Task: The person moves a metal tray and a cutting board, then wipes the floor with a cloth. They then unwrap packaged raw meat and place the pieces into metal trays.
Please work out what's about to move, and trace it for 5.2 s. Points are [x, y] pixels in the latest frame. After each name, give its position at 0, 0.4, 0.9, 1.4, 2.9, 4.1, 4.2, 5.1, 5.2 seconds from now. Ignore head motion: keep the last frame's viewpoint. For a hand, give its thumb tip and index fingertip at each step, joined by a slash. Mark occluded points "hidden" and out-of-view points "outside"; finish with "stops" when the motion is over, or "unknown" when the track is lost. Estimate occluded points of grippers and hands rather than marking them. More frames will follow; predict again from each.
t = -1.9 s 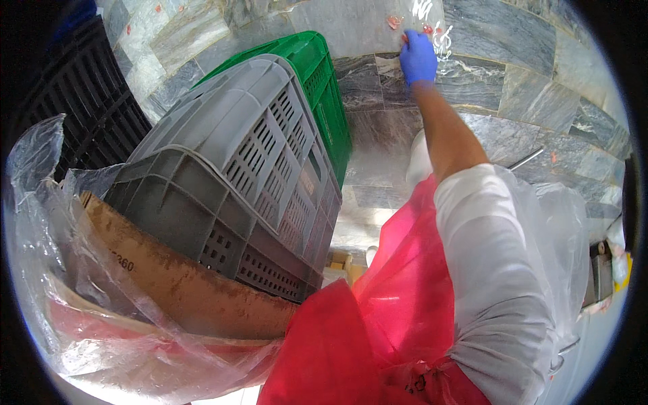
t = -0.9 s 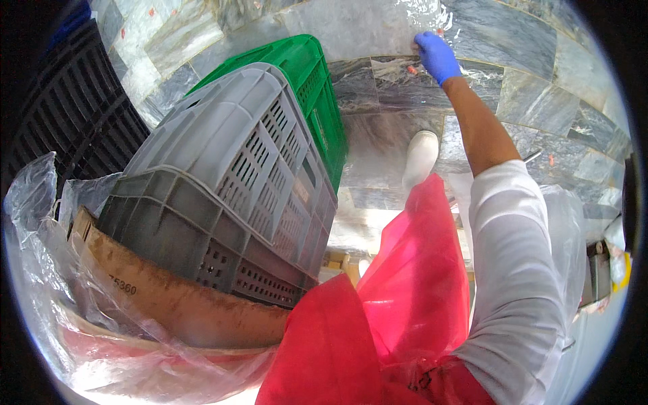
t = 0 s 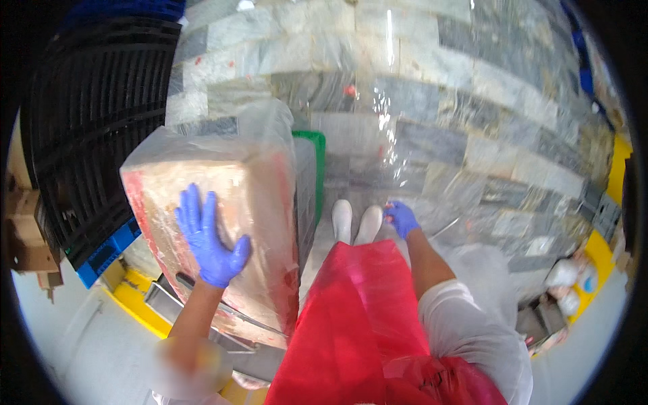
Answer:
small red meat scraps: [389, 216] [412, 140] hidden hidden outside hidden hidden hidden hidden
left hand: [247, 233]/[209, 192] [260, 231]/[229, 190] [239, 207]/[190, 192] unknown
right hand: [386, 208]/[386, 205] [407, 120]/[407, 126] [369, 87]/[366, 86] [362, 91]/[363, 90] outside outside outside outside outside

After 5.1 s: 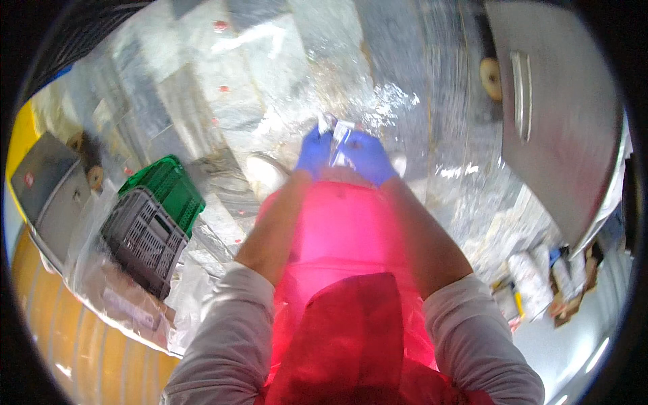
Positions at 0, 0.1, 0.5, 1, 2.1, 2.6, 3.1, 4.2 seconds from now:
small red meat scraps: hidden hidden hidden hidden hidden [232, 20] [241, 73] [251, 92]
red meat scrap: [221, 25] [221, 25] [221, 25] [221, 25] [221, 25] [225, 22] [233, 74] hidden
white paper label: [325, 123] [307, 128] [169, 152] [173, 139] hidden [260, 110] [246, 112] [250, 149]
white and blue paper label: [342, 133] [317, 136] hidden hidden hidden hidden hidden hidden
left hand: [330, 128]/[331, 126] [311, 135]/[321, 136] [186, 145]/[200, 142] [179, 131]/[188, 132] [264, 32]/[276, 39] [263, 107]/[269, 106] [245, 105]/[252, 116] [250, 146]/[254, 150]
right hand: [340, 146]/[343, 148] [312, 150]/[313, 151] [202, 171]/[211, 166] outside outside [231, 23]/[241, 19] [239, 70]/[239, 70] [258, 102]/[254, 102]

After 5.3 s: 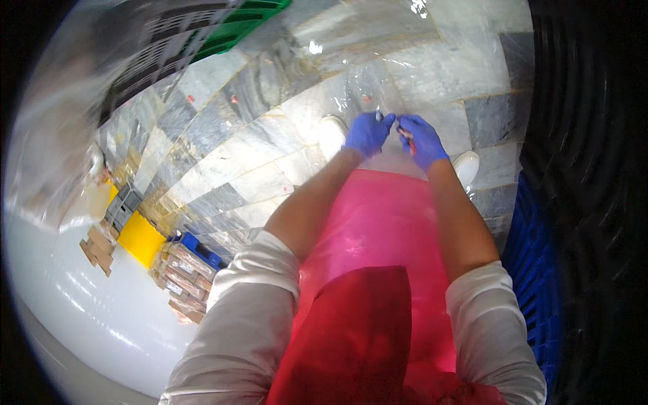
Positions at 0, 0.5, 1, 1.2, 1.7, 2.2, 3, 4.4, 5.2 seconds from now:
small red meat scraps: [408, 140] [478, 174] [602, 276] [556, 291] hidden hidden hidden hidden hidden
white paper label: [379, 115] [258, 205] [182, 272] [165, 289] [81, 253] [52, 200] hidden hidden hidden
left hand: [391, 120]/[381, 127] [252, 243]/[247, 229] [209, 274]/[218, 273] [159, 284]/[168, 285] [75, 254]/[77, 250] [49, 206]/[49, 203] [67, 124]/[73, 124] [106, 45]/[109, 47] [115, 31]/[115, 34]
right hand: [403, 119]/[401, 122] [521, 228]/[521, 238] [612, 247]/[603, 262] [563, 238]/[549, 266] [237, 82]/[251, 84] [91, 68]/[97, 69] unknown

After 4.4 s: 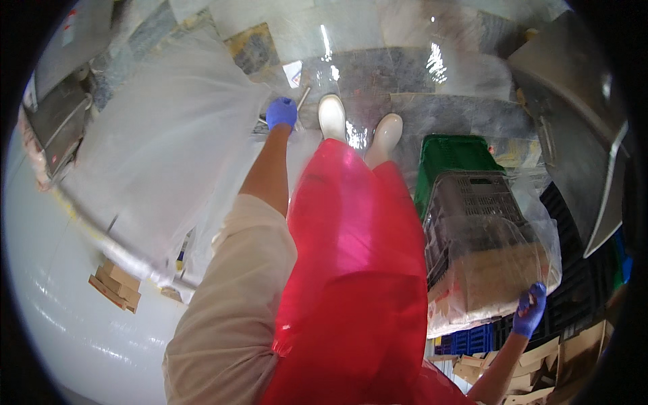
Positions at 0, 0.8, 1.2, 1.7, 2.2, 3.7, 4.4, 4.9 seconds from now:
empty stainless steel wheeled bin: [572, 132] [572, 132] [572, 132] [572, 132] [572, 132] [612, 133] [615, 138] [624, 165]
white plastic scrap: [293, 73] [297, 73] [241, 155] [230, 236] hidden hidden hidden hidden
left hand: [293, 102]/[290, 104] [304, 82]/[300, 85] [244, 199]/[223, 179] [233, 249]/[224, 241] [108, 245]/[104, 237] unknown
right hand: [538, 289]/[537, 286] [542, 298]/[540, 294] [538, 250]/[537, 257] [554, 192]/[553, 198] [549, 194]/[548, 197] [533, 203]/[525, 193] [538, 6]/outside [590, 91]/[579, 81]

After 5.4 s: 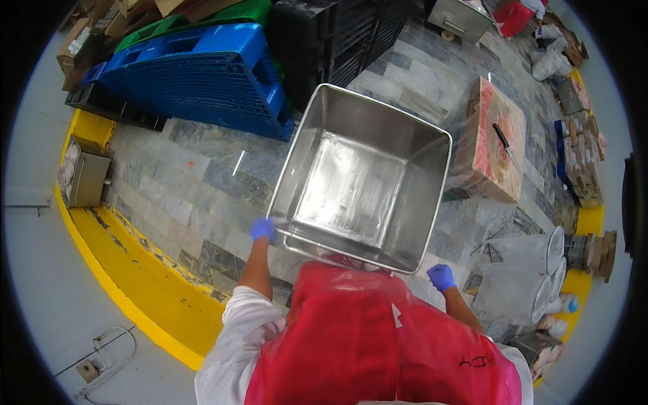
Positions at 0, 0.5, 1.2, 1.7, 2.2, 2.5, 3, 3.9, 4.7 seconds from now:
empty stainless steel wheeled bin: [356, 182] [380, 92] stops
small red meat scraps: hidden hidden hidden hidden hidden hidden [197, 160] [213, 158] [210, 168]
left hand: [271, 219]/[268, 221] [293, 206]/[296, 208] [244, 312]/[248, 314] [221, 297]/[229, 305] [175, 281]/[183, 287] [193, 315]/[201, 316] [185, 312]/[191, 316] [169, 320]/[174, 327] [158, 321]/[163, 329]
right hand: [431, 271]/[430, 276] [433, 259]/[434, 262] [372, 179]/[374, 180] [285, 149]/[287, 152] [253, 153]/[258, 152] [209, 150]/[214, 150] [196, 162]/[198, 160] [210, 160]/[213, 159] [208, 167]/[211, 166]

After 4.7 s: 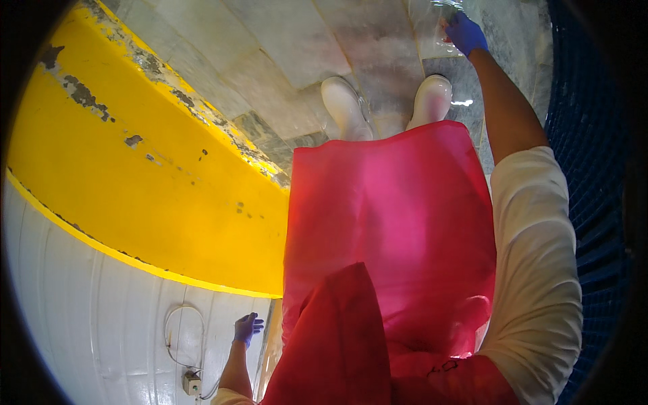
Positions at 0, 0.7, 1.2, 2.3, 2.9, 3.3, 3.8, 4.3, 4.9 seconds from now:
empty stainless steel wheeled bin: [539, 303] [539, 303] [539, 303] [539, 303] [539, 303] [539, 303] [555, 289] [567, 281] [571, 302]
small red meat scraps: [447, 26] [528, 314] [436, 395] [386, 330] [415, 320] [430, 315] [441, 317] [453, 320] [426, 326]
pink meat scrap: [446, 24] [518, 390] outside hidden hidden hidden hidden hidden hidden
left hand: [255, 313]/[258, 314] [149, 237]/[143, 219] [287, 269]/[260, 128] [524, 261]/[523, 252] [520, 299]/[525, 288] [537, 287]/[542, 278] [556, 268]/[550, 262] [580, 259]/[575, 252] [556, 290]/[566, 288]
right hand: [446, 23]/[451, 24] [533, 314]/[531, 314] [440, 398]/[439, 397] [390, 331]/[389, 331] [396, 300]/[392, 303] [434, 315]/[432, 315] [441, 303]/[440, 304] [457, 318]/[456, 318] [427, 323]/[427, 327]

